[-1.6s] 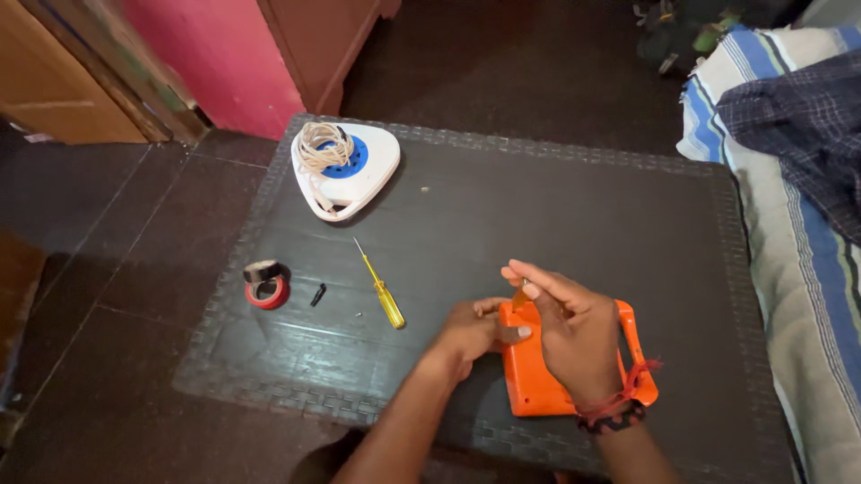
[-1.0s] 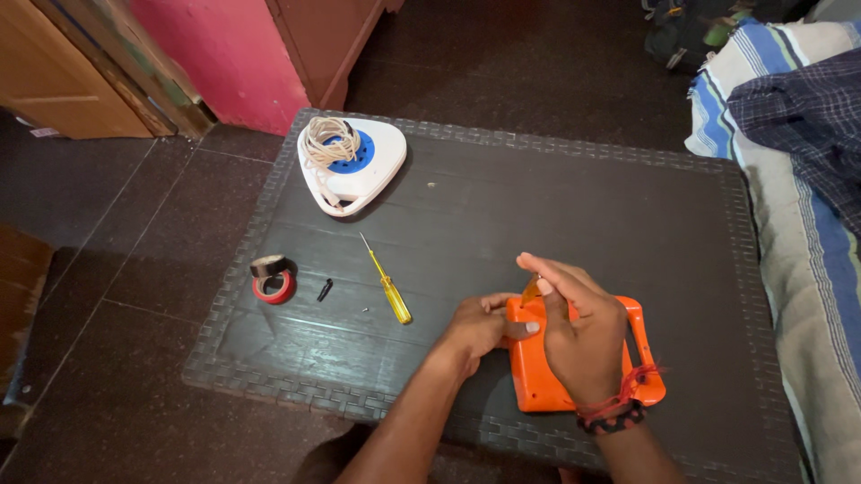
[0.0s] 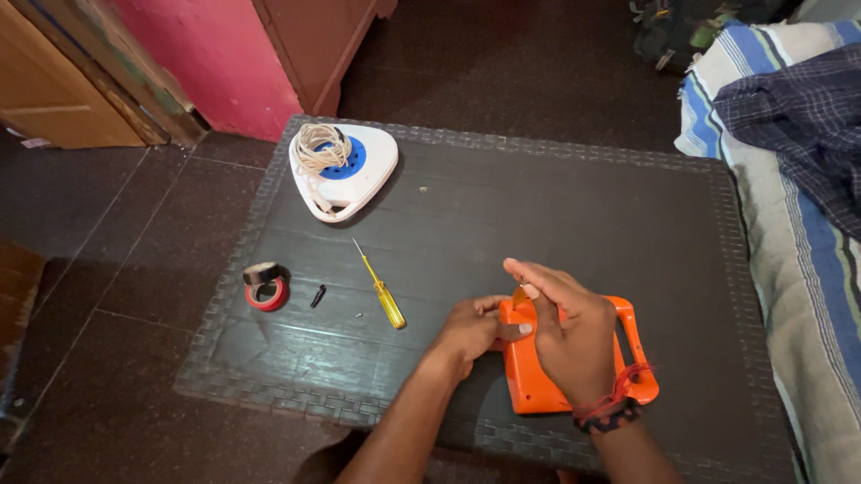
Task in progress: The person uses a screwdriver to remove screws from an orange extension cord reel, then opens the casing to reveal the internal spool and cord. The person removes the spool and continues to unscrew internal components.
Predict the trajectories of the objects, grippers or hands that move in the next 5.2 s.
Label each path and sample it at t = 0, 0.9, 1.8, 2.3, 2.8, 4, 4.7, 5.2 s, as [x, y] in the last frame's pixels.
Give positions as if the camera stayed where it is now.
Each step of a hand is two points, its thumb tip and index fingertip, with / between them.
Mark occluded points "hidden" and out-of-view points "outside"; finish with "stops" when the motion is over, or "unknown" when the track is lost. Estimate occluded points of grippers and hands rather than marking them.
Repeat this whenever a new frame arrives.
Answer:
orange reel casing shell: [554, 358] [554, 357] [555, 358] [555, 358] [553, 355] [552, 355] [554, 356] [534, 308]
amber-handled screwdriver: [521, 294] [520, 293] [520, 299] [518, 302] [516, 299] [517, 296] [522, 291] [574, 294]
left hand: [526, 325]/[521, 303] [527, 324]/[521, 301] [527, 327]/[524, 304] [525, 325]/[523, 302] [525, 324]/[523, 303] [525, 325]/[519, 300] [523, 326]/[523, 302] [487, 279]/[458, 257]
right hand: [529, 283]/[514, 258] [530, 284]/[518, 257] [524, 288]/[518, 270] [518, 289]/[516, 266] [518, 291]/[515, 267] [525, 285]/[517, 261] [522, 294]/[515, 262] [603, 269]/[600, 240]

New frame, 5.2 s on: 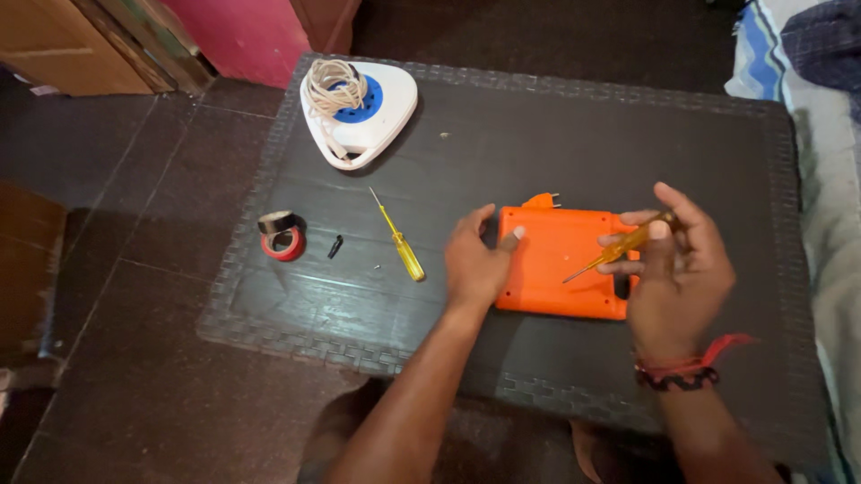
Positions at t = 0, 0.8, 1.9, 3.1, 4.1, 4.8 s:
orange reel casing shell: [572, 262] [591, 236] [603, 228] [608, 236] stops
amber-handled screwdriver: [622, 247] [617, 250] [563, 245] [566, 253] [554, 259] [560, 262]
left hand: [518, 230]/[488, 207] [542, 259]/[522, 239] [548, 266]/[530, 243] [546, 268]/[540, 247] [546, 267]/[549, 244] [549, 264]/[548, 241]
right hand: [659, 220]/[658, 186] [654, 226]/[650, 210] [576, 236]/[578, 214] [553, 248]/[557, 226] [549, 255]/[546, 230] [559, 250]/[565, 219]

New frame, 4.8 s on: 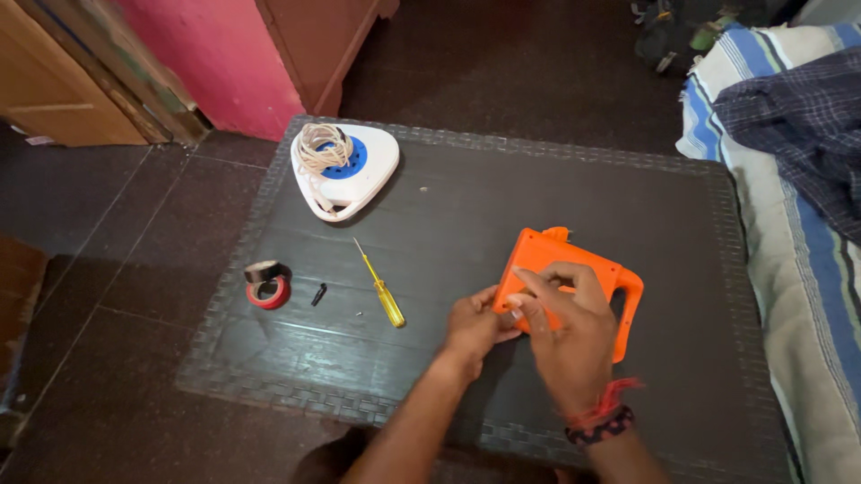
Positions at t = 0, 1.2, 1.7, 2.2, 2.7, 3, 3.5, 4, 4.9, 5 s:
amber-handled screwdriver: [519, 308] [515, 311] [505, 312] [513, 304] [515, 301] [513, 306] [515, 298] [509, 299] [503, 290] [509, 289]
right hand: [518, 297]/[522, 269] [516, 294]/[517, 271] [512, 313]/[494, 289] [513, 299]/[511, 272] [531, 298]/[515, 271] [516, 301]/[515, 279] [524, 291]/[506, 267] [523, 291]/[512, 266] [521, 285]/[513, 261] [528, 284]/[513, 255]

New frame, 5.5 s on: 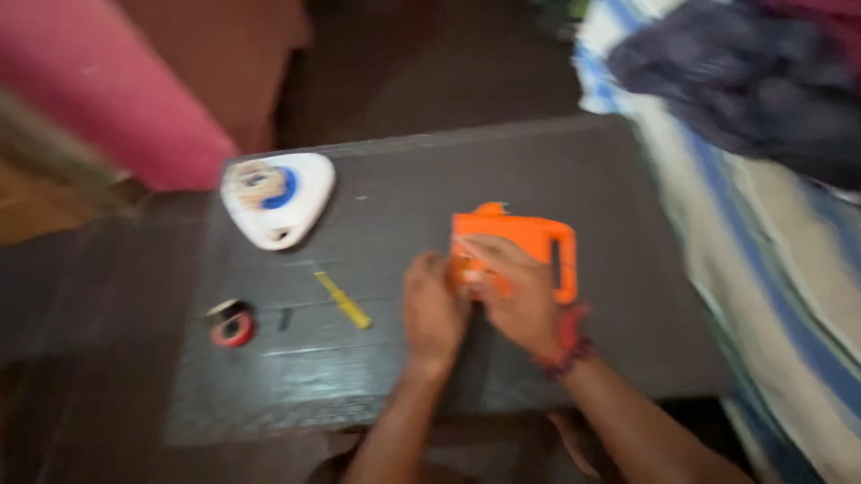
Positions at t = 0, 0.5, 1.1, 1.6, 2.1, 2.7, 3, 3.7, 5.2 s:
orange reel casing shell: [515, 253] [638, 294] [638, 294] [638, 294] [638, 294] [638, 294] [638, 294] [638, 294] [571, 250]
amber-handled screwdriver: [464, 269] [582, 284] [582, 284] [582, 284] [582, 284] [582, 284] [582, 284] [582, 284] [527, 229]
black remote control: hidden outside [812, 466] outside outside outside outside outside hidden
left hand: [466, 282]/[450, 254] [381, 329]/[354, 264] [596, 449]/[611, 388] [602, 421]/[598, 373] [608, 411]/[602, 366] [637, 426]/[633, 375] [655, 427]/[653, 374] [512, 393]/[492, 351] [536, 274]/[519, 276]
right hand: [472, 272]/[466, 240] [591, 345]/[558, 291] [769, 414]/[764, 368] outside/[772, 418] [779, 456]/[758, 389] [758, 414]/[746, 364] outside [606, 287]/[624, 239] [525, 236]/[533, 210]

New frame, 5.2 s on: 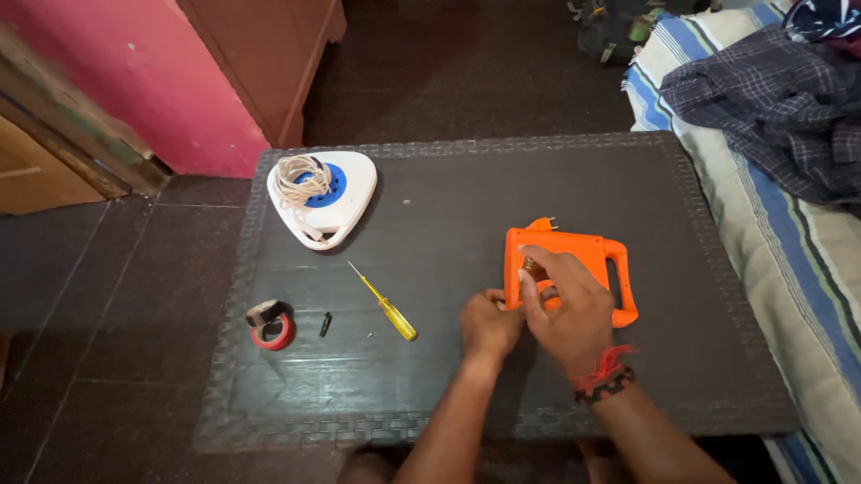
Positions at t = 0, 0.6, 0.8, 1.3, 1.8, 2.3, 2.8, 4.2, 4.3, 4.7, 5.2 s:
orange reel casing shell: [569, 273] [563, 267] [565, 269] [560, 263] [563, 265] [562, 270] [558, 276] [548, 251] [546, 251] [580, 218] [611, 225]
amber-handled screwdriver: [531, 272] [519, 265] [523, 259] [532, 255] [529, 262] [632, 242] [613, 245] hidden hidden hidden [667, 287]
gray reel cover plate: hidden hidden hidden hidden hidden hidden hidden hidden [514, 246] [514, 267] [504, 263]
left hand: [530, 302]/[510, 304] [523, 298]/[512, 295] [522, 301]/[510, 295] [520, 297]/[505, 294] [524, 299]/[508, 295] [527, 294]/[507, 295] [490, 249]/[525, 267] [531, 288]/[525, 257] [528, 290]/[525, 256] [500, 292]/[495, 274] [470, 284]/[443, 253]
right hand: [523, 272]/[532, 240] [512, 269]/[516, 257] [518, 264]/[517, 246] [518, 274]/[510, 250] [526, 275]/[507, 266] [641, 226]/[631, 213] [585, 252]/[587, 225] [536, 308]/[556, 232] [541, 305]/[557, 232] [599, 257]/[614, 224] [664, 230]/[650, 241]

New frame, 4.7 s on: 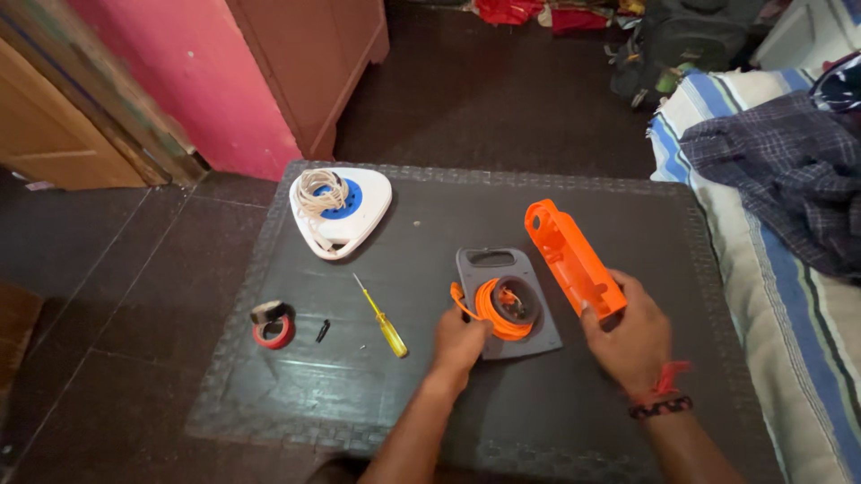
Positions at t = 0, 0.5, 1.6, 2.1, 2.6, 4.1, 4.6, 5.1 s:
orange reel casing shell: [574, 261] [612, 269] stops
amber-handled screwdriver: hidden [650, 344] [532, 313] [544, 322] [562, 335] stops
gray reel cover plate: [506, 301] [496, 296] [490, 286] stops
spool of orange cord: [506, 308] [494, 305] [494, 309] [489, 290] [513, 290] [490, 310] [491, 308] [510, 290]
dark gray plastic ring: [515, 298] [499, 297] [498, 304] [524, 302] [556, 298] [564, 355] [619, 349] [628, 351]
left hand: [488, 325]/[487, 305] [459, 313]/[437, 278] [498, 338]/[491, 276] [510, 327]/[509, 269] [513, 318]/[500, 261] [517, 349]/[489, 276] [510, 335]/[490, 276] [508, 308]/[503, 258]
right hand: [587, 303]/[606, 272] [663, 282]/[650, 291] [541, 328]/[537, 303] [512, 327]/[524, 266] [537, 289]/[535, 276] [548, 365]/[547, 335] [593, 372]/[631, 308] [547, 305]/[555, 271]

